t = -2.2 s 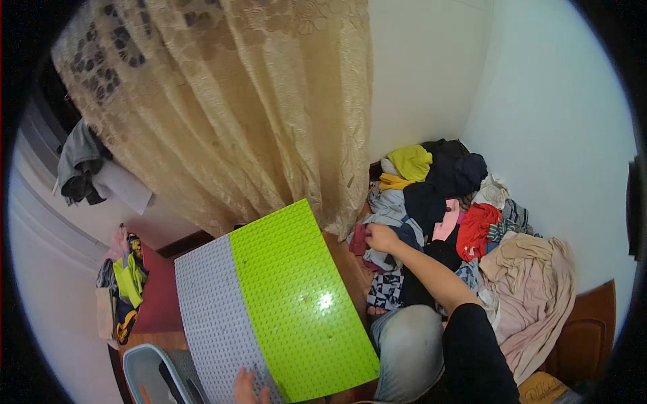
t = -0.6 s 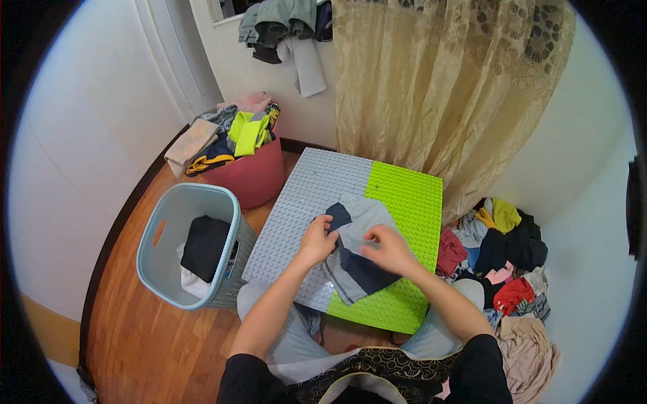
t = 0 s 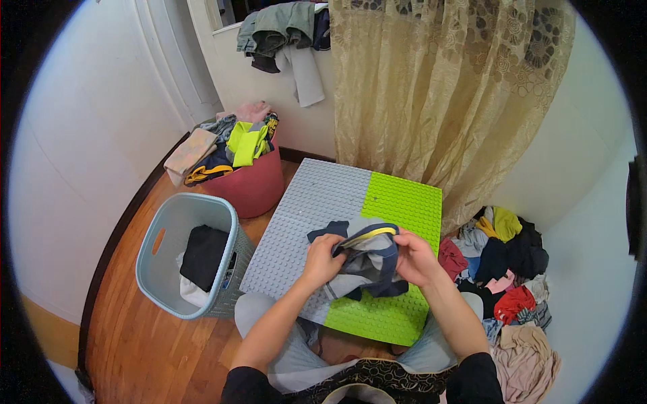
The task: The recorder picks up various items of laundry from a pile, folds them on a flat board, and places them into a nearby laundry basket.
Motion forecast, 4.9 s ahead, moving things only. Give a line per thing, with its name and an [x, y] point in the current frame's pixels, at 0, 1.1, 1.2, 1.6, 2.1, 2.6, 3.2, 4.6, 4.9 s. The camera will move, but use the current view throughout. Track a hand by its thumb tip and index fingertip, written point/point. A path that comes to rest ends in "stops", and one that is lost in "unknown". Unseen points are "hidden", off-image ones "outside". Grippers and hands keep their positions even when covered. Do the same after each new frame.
grey and navy long-sleeve shirt: [364, 261] [375, 194] [369, 186] [370, 176] [399, 202] [339, 170] [303, 142] [361, 223] [361, 228]
left hand: [344, 253]/[343, 241] [268, 55]/[250, 61] [278, 46]/[261, 56] [371, 52]/[358, 62] [404, 87]/[384, 43] [386, 32]/[332, 3] outside [334, 274]/[332, 266] [345, 298]/[346, 293]
right hand: [395, 237]/[378, 229] [486, 46]/[477, 52] [472, 44]/[463, 52] [370, 38]/[369, 39] [390, 42]/[380, 33] [381, 165]/[385, 145] [375, 248]/[367, 231] [496, 199]/[496, 197] [467, 163]/[464, 158]

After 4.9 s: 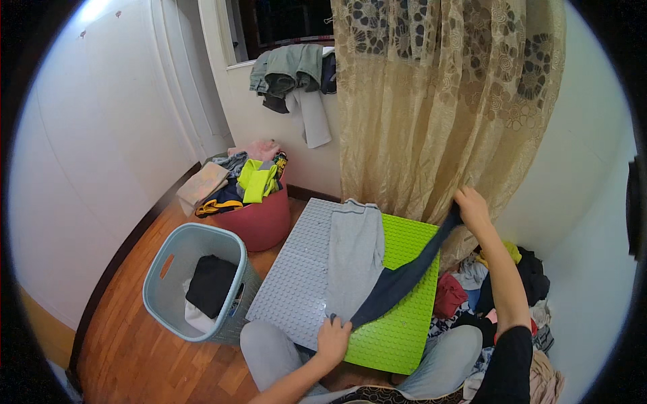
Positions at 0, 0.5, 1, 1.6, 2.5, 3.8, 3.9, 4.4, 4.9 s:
grey and navy long-sleeve shirt: [361, 268] [353, 265] [352, 265] [348, 282] [348, 276] [358, 292] [350, 291] [328, 285] [192, 299]
left hand: [345, 332]/[346, 327] [350, 334]/[350, 332] [349, 336]/[349, 333] [345, 290]/[343, 283] [350, 300]/[358, 290] [357, 300]/[347, 268] [361, 316]/[359, 284] [309, 283]/[323, 269] [194, 307]/[187, 292]
right hand: [461, 203]/[459, 198] [327, 226]/[329, 214] [360, 323]/[351, 296] [362, 315]/[365, 306] [363, 324]/[358, 317] [369, 293]/[369, 277] [385, 292]/[384, 280] [409, 276]/[409, 265] [402, 277]/[401, 267]

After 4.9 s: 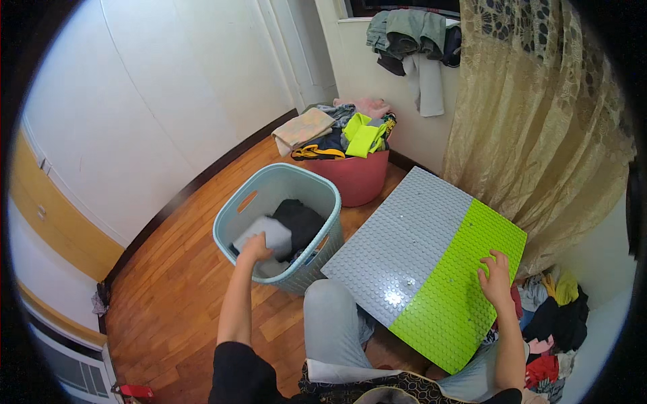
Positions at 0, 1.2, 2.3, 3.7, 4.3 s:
grey and navy long-sleeve shirt: [267, 238] hidden [267, 257] stops
maroon pants: [516, 301] [508, 302] [586, 270] [603, 158] [613, 189]
left hand: [268, 247]/[264, 231] [455, 305]/[468, 288] [503, 210]/[499, 201] unknown
right hand: [483, 271]/[485, 260] [489, 319]/[497, 310] [595, 224]/[607, 199] unknown

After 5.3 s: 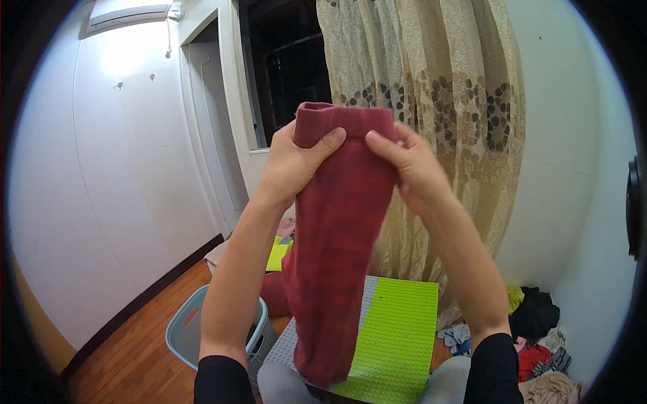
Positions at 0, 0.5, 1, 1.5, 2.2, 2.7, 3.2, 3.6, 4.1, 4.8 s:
maroon pants: [336, 237] [351, 216] [348, 181] [359, 340] [355, 317] [356, 318] [356, 344] [357, 343] [362, 346] [242, 303]
left hand: [345, 132]/[337, 124] [342, 134]/[337, 125] [342, 115]/[332, 106] outside/[365, 395] [353, 335]/[355, 318] [352, 340]/[353, 324] [360, 344]/[368, 347] [329, 326]/[335, 328] [357, 334]/[346, 335] [232, 307]/[228, 300]
right hand: [369, 135]/[369, 127] [364, 140]/[357, 133] [374, 115]/[372, 104] [394, 400]/[391, 394] [353, 335]/[352, 320] [363, 363]/[361, 356] [368, 367]/[362, 366] [354, 316]/[352, 307] [358, 336]/[359, 320] [397, 339]/[398, 324]

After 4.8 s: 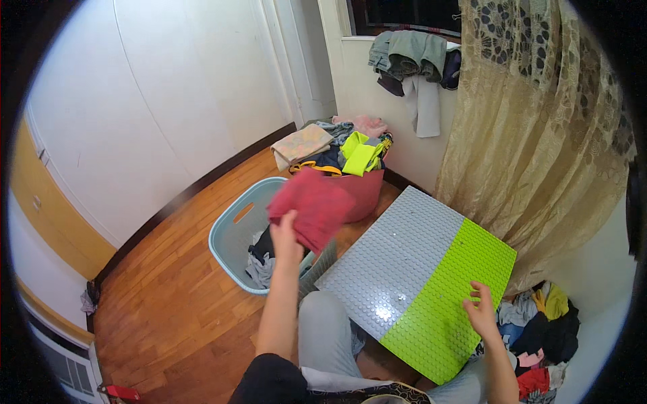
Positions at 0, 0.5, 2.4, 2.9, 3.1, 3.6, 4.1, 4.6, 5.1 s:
bright red garment: [532, 383] [532, 383] [464, 293] [412, 282] [390, 276] [333, 260] stops
white cloth with faded print: hidden hidden outside outside outside [545, 384] [457, 274] hidden hidden
left hand: [298, 213]/[294, 203] [285, 233]/[280, 228] [458, 260]/[467, 248] [401, 245]/[406, 235] [379, 246]/[381, 235] [451, 314]/[458, 302] [446, 283]/[463, 260] [493, 253]/[497, 238] [475, 248]/[474, 238]
right hand: [464, 302]/[472, 284] [463, 298]/[468, 286] [479, 351]/[482, 338] [479, 401]/outside outside [514, 397]/[525, 392] [444, 358]/[457, 336] [533, 372]/[541, 370] [536, 388]/[541, 391]

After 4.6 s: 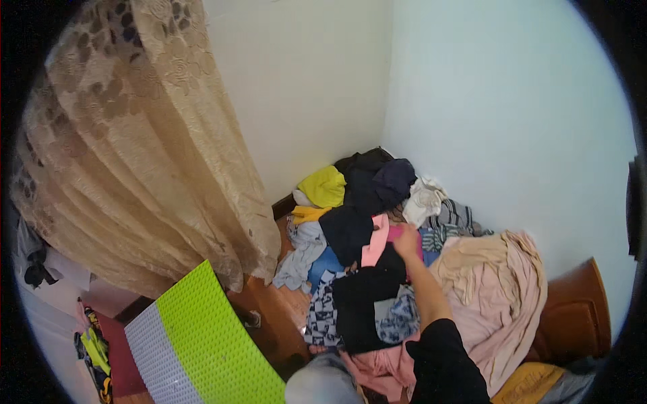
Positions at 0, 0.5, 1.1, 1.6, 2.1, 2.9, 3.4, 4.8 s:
cream cloth with floral print: [424, 201] [426, 200] [298, 266] [156, 389] [200, 372] stops
left hand: [147, 361]/[140, 339] [157, 350]/[152, 338] outside outside/[120, 402] outside/[154, 397] outside/[170, 400] outside outside
right hand: [399, 236]/[403, 223] [428, 223]/[436, 214] [321, 274]/[326, 225] [166, 379]/[146, 343] [171, 374]/[174, 376] [170, 375]/[170, 370] [207, 392]/[195, 377] [156, 375]/[144, 371]

